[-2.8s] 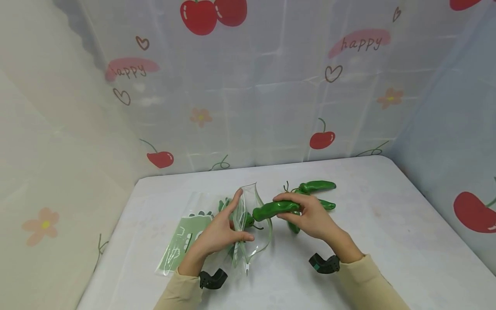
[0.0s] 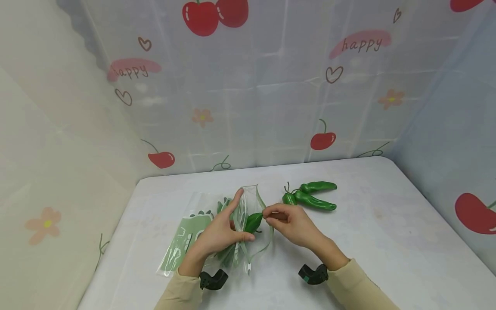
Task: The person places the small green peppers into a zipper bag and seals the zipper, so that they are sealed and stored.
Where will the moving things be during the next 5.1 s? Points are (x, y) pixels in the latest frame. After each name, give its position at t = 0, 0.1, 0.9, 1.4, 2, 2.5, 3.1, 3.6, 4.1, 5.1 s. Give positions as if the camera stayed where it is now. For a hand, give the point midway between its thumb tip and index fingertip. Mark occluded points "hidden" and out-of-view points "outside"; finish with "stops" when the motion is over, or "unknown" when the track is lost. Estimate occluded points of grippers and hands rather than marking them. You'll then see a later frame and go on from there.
right hand: (266, 219) (265, 221) (263, 221) (276, 210) (294, 201) (310, 195) (316, 197) (316, 201) stops

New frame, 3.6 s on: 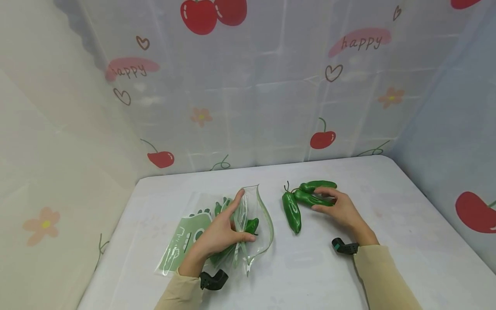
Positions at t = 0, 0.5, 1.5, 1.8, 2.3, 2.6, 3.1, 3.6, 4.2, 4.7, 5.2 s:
green pepper: (312, 200) (313, 200) (312, 198) (313, 197) (313, 194) (313, 193) (312, 194) (310, 195) (304, 199) (296, 204) (287, 209)
right hand: (315, 200) (315, 201) (316, 201) (316, 200) (316, 197) (316, 195) (314, 195) (312, 196) (308, 201) (301, 206) (295, 209)

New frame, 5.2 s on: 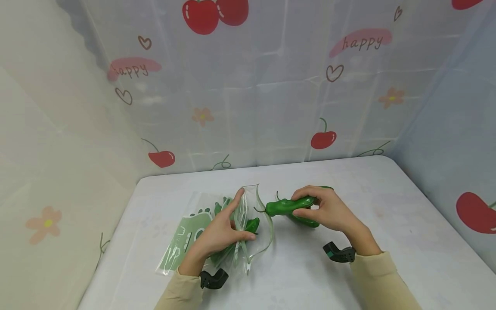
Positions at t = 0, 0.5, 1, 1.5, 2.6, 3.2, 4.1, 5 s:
green pepper: (289, 206) (285, 209) (277, 211) (267, 216) (259, 219) (254, 219) hidden hidden
right hand: (295, 209) (293, 211) (285, 214) (276, 216) (273, 219) (267, 216) (270, 215) (292, 203)

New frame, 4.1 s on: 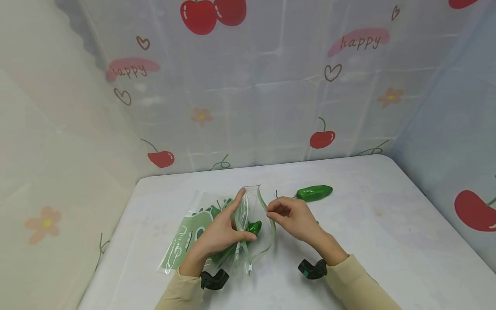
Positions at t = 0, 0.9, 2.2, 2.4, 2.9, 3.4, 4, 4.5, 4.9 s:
green pepper: (298, 217) (298, 217) (295, 213) (295, 213) (293, 215) (294, 218) (297, 210) (301, 202) (305, 198)
right hand: (269, 214) (292, 202) (298, 210) (297, 213) (297, 214) (297, 217) (299, 209) (302, 202) (306, 198)

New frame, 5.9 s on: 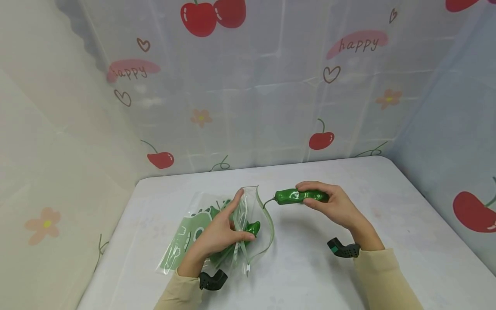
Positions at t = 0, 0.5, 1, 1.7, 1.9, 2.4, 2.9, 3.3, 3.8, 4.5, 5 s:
green pepper: (301, 196) (294, 200) (286, 203) (275, 208) (273, 210) (268, 213) (264, 215) (262, 214) (258, 213) (253, 211) (251, 212)
right hand: (303, 196) (296, 203) (288, 204) (280, 212) (278, 213) (274, 216) (271, 219) (268, 216) (268, 215) (263, 213) (259, 216)

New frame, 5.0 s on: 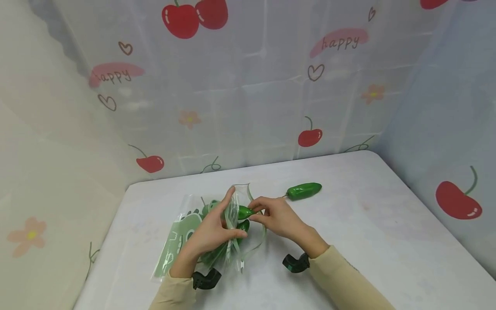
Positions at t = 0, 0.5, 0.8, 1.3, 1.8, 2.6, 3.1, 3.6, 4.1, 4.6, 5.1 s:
right hand: (250, 215) (247, 213) (247, 216) (253, 212) (272, 209) (297, 194) (303, 191) stops

